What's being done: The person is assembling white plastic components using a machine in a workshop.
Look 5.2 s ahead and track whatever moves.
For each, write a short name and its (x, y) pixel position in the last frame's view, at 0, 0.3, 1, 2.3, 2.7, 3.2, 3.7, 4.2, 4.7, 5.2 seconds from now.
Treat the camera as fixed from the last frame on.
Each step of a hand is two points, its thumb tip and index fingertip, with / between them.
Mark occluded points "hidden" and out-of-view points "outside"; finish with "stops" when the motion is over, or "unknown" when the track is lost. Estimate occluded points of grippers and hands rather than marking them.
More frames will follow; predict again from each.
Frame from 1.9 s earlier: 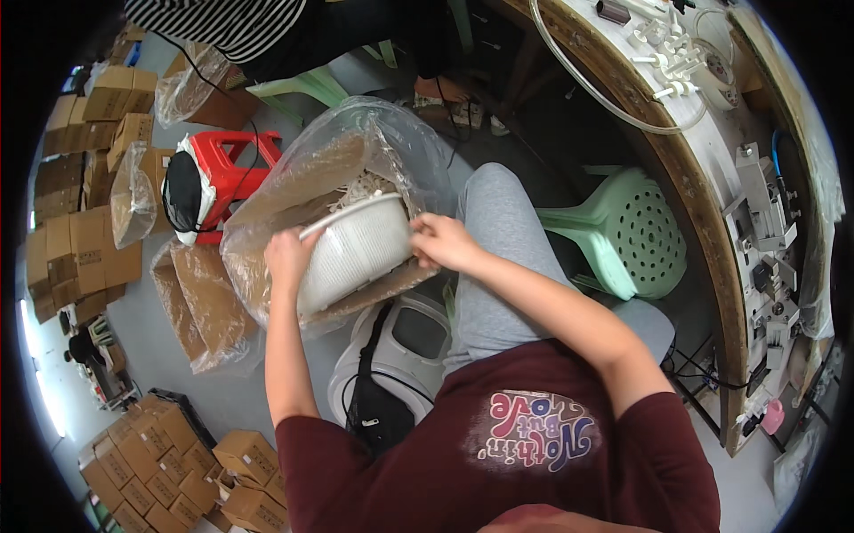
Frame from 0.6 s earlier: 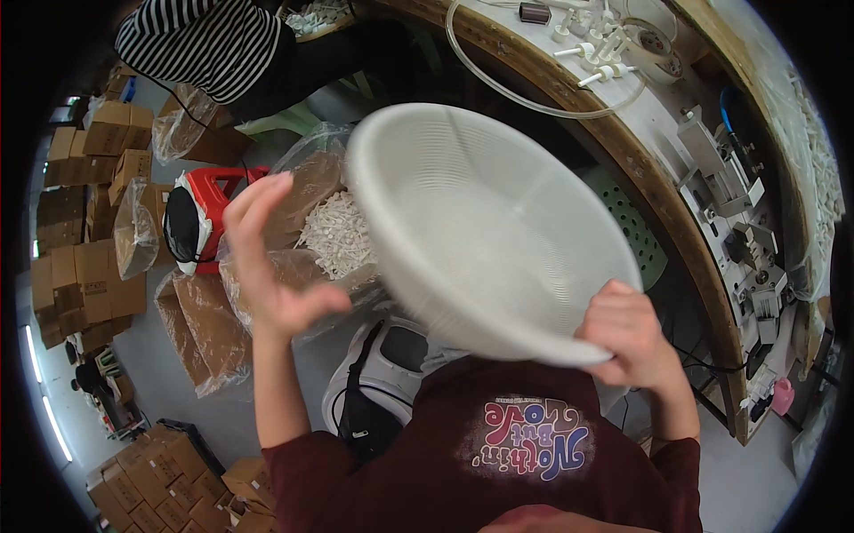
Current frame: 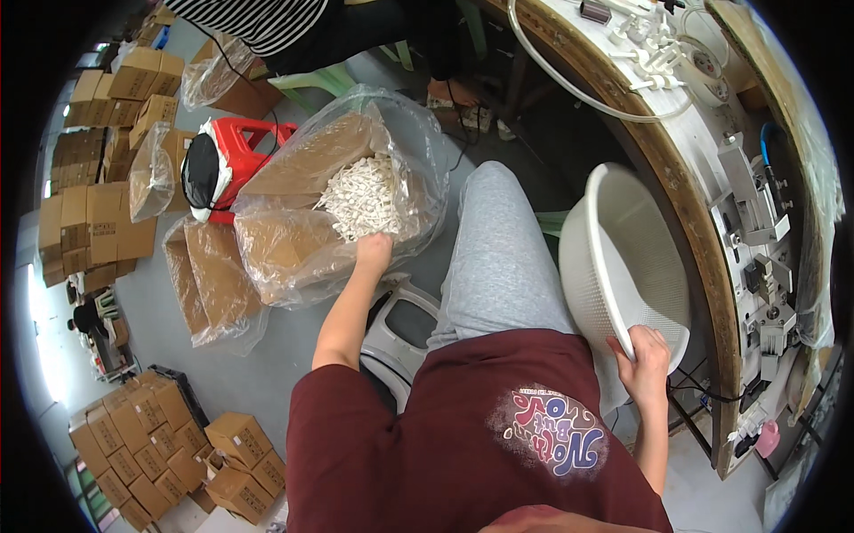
white plastic colander basket: (624, 273) (640, 275) (609, 263) (673, 290) stops
batch of white plastic parts: (363, 197) (376, 200) (454, 216) stops
plastic-lined cardboard box: (334, 203) (342, 217) (560, 245) stops
white plastic cap with stem: hidden hidden hidden hidden (818, 207) (821, 201) hidden (762, 287) (761, 280) (789, 301)
white plastic cap with stem: hidden hidden hidden hidden (829, 241) (827, 234) (828, 232) hidden (816, 314) (763, 311)
left hand: (387, 249)/(384, 249) (416, 239)/(409, 232) (545, 268)/(564, 239) unknown
right hand: (614, 342)/(632, 349) (616, 328)/(629, 333) (582, 323)/(590, 309) (831, 277)/(837, 274) (824, 244)/(826, 246) (822, 230)/(826, 229) (822, 233)/(826, 233) (832, 264)/(833, 263) (798, 328)/(813, 325) (743, 331)/(762, 326)

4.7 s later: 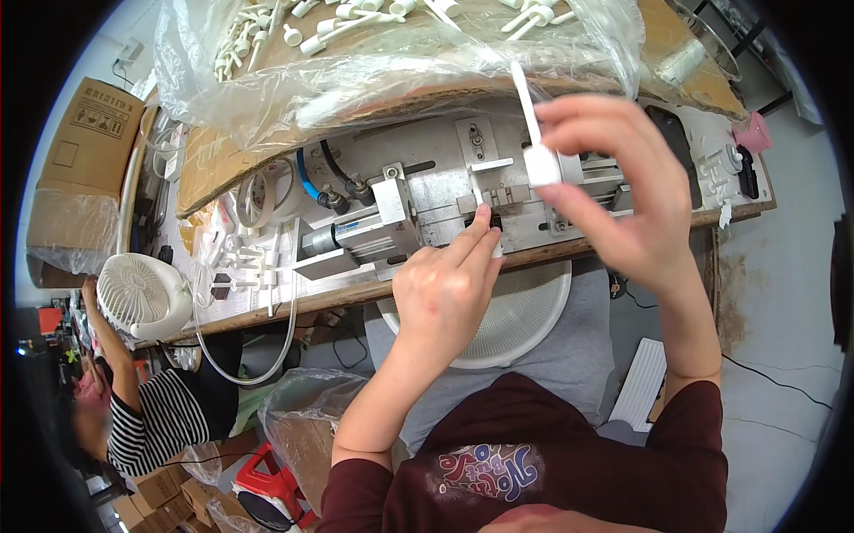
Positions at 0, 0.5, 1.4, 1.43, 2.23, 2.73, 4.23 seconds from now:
white plastic cap with stem: (534, 133) (522, 230) (481, 224) (481, 224) hidden hidden hidden
white plastic cap with stem: hidden hidden (345, 37) (336, 36) (490, 243) (484, 211) (483, 212)
white plastic cap with stem: hidden hidden hidden hidden (423, 27) (468, 42) (575, 265)
left hand: (495, 263)/(492, 237) (453, 193)/(447, 159) (338, 54)/(335, 38) (338, 49)/(335, 35) (496, 293)/(498, 258) (490, 259)/(489, 233) (490, 262)/(493, 233)
right hand: (554, 184)/(557, 145) (536, 273)/(537, 246) (483, 205)/(490, 170) (472, 166)/(484, 130) (425, 40)/(396, 10) (474, 20)/(464, 9) (561, 207)/(559, 164)

